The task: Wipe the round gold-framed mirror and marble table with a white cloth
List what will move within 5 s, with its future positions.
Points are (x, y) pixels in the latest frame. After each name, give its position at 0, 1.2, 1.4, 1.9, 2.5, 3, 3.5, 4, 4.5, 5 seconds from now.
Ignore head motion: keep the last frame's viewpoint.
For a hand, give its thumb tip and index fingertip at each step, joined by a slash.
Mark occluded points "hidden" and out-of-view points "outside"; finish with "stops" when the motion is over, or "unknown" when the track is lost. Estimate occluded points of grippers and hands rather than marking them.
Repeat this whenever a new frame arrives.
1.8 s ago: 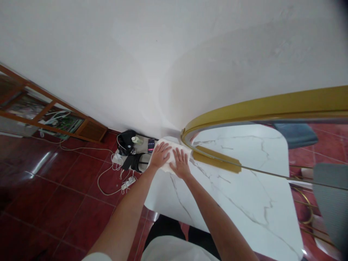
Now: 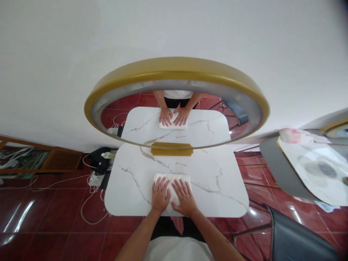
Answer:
white cloth: (171, 190) (174, 168) (175, 168) (174, 175) (180, 199) (170, 194) (167, 185) (173, 192) (173, 191) (173, 189)
left hand: (167, 190)/(170, 181) (171, 169)/(173, 162) (170, 169)/(173, 162) (167, 172)/(168, 165) (169, 194)/(169, 188) (161, 183)/(162, 182) (152, 177)/(155, 168) (158, 189)/(160, 183) (148, 196)/(152, 185) (140, 178)/(144, 176)

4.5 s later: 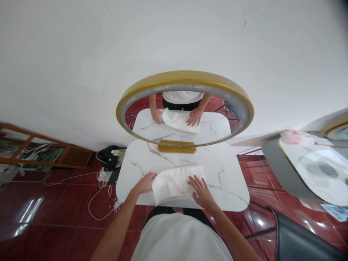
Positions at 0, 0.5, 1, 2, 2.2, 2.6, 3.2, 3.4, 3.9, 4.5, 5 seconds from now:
white cloth: (177, 183) (177, 182) (179, 182) (178, 172) (177, 168) (177, 168) (177, 170) (178, 172) (178, 192) (171, 193) (145, 189)
left hand: (155, 187)/(158, 178) (148, 171)/(151, 170) (176, 188)/(178, 177) (168, 177)/(166, 161) (167, 173)/(165, 157) (160, 173)/(158, 159) (168, 169)/(167, 158) (170, 172)/(168, 160) (169, 202)/(165, 182) (164, 195)/(164, 182) (138, 191)/(139, 180)
right hand: (197, 194)/(188, 183) (197, 194)/(189, 183) (179, 188)/(178, 173) (182, 179)/(188, 164) (182, 175)/(188, 160) (183, 176)/(188, 161) (178, 172)/(182, 159) (178, 174)/(182, 161) (179, 197)/(182, 181) (173, 198)/(174, 181) unknown

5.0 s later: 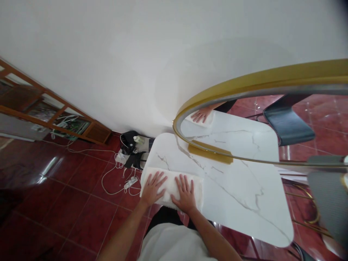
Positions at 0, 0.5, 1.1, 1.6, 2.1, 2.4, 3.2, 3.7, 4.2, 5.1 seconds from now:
white cloth: (172, 189) (169, 169) (170, 150) (171, 147) (171, 162) (178, 179) (245, 215) (264, 204) (263, 181) (262, 178)
left hand: (164, 189)/(167, 177) (163, 166)/(166, 156) (168, 147)/(170, 138) (169, 143)/(170, 135) (166, 160)/(167, 150) (169, 176)/(172, 166) (236, 211)/(241, 198) (254, 199)/(261, 188) (255, 176)/(259, 166) (254, 173)/(257, 163)

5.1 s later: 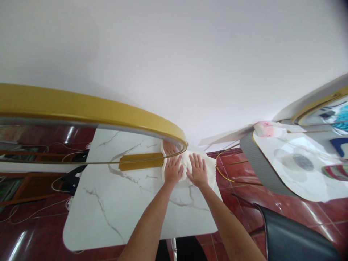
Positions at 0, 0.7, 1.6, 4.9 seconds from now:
white cloth: (188, 168) (175, 196) (130, 211) (144, 207)
left hand: (182, 165)/(181, 155) (166, 194)/(168, 181) (115, 208)/(120, 194) unknown
right hand: (186, 169)/(191, 156) (176, 194)/(178, 180) (134, 213)/(133, 197) (150, 212)/(149, 195)

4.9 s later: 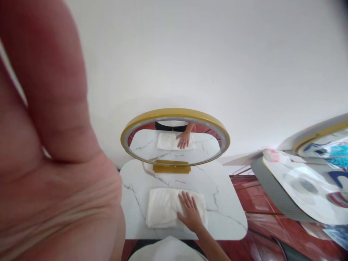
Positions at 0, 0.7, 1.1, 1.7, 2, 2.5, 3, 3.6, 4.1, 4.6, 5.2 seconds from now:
white cloth: (176, 208) (176, 210) (177, 210) (173, 191) (174, 200) (175, 210) (171, 196) (170, 185) (173, 182) (170, 191) (156, 214)
right hand: (180, 214)/(180, 197) (180, 213)/(180, 196) (180, 219)/(181, 202) (177, 199)/(178, 182) (178, 211)/(179, 192) (180, 220)/(181, 199) (186, 187)/(185, 182) (187, 180)/(186, 178) (181, 181)/(182, 171) (174, 193)/(171, 181) (163, 230)/(162, 204)

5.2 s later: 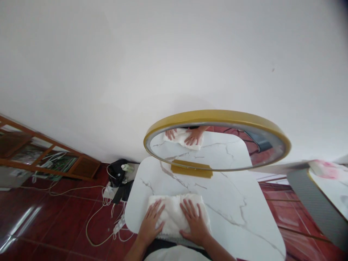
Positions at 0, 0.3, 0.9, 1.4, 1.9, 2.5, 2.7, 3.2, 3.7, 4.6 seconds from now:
white cloth: (175, 215) (152, 214) (150, 189) (152, 173) (159, 213) (231, 235) (244, 232) (240, 189) (239, 184) (202, 217)
left hand: (161, 222)/(165, 206) (136, 217)/(139, 204) (144, 192)/(144, 180) (149, 173)/(150, 164) (151, 214)/(152, 201) (220, 245)/(222, 222) (237, 240)/(237, 217) (230, 193)/(230, 180) (229, 187)/(228, 175) (187, 220)/(193, 207)
right hand: (182, 233)/(181, 205) (157, 230)/(159, 202) (155, 197)/(156, 181) (158, 179)/(160, 165) (167, 225)/(167, 206) (245, 253)/(244, 234) (255, 244)/(255, 226) (246, 195)/(249, 184) (243, 189)/(247, 179) (208, 228)/(210, 212)

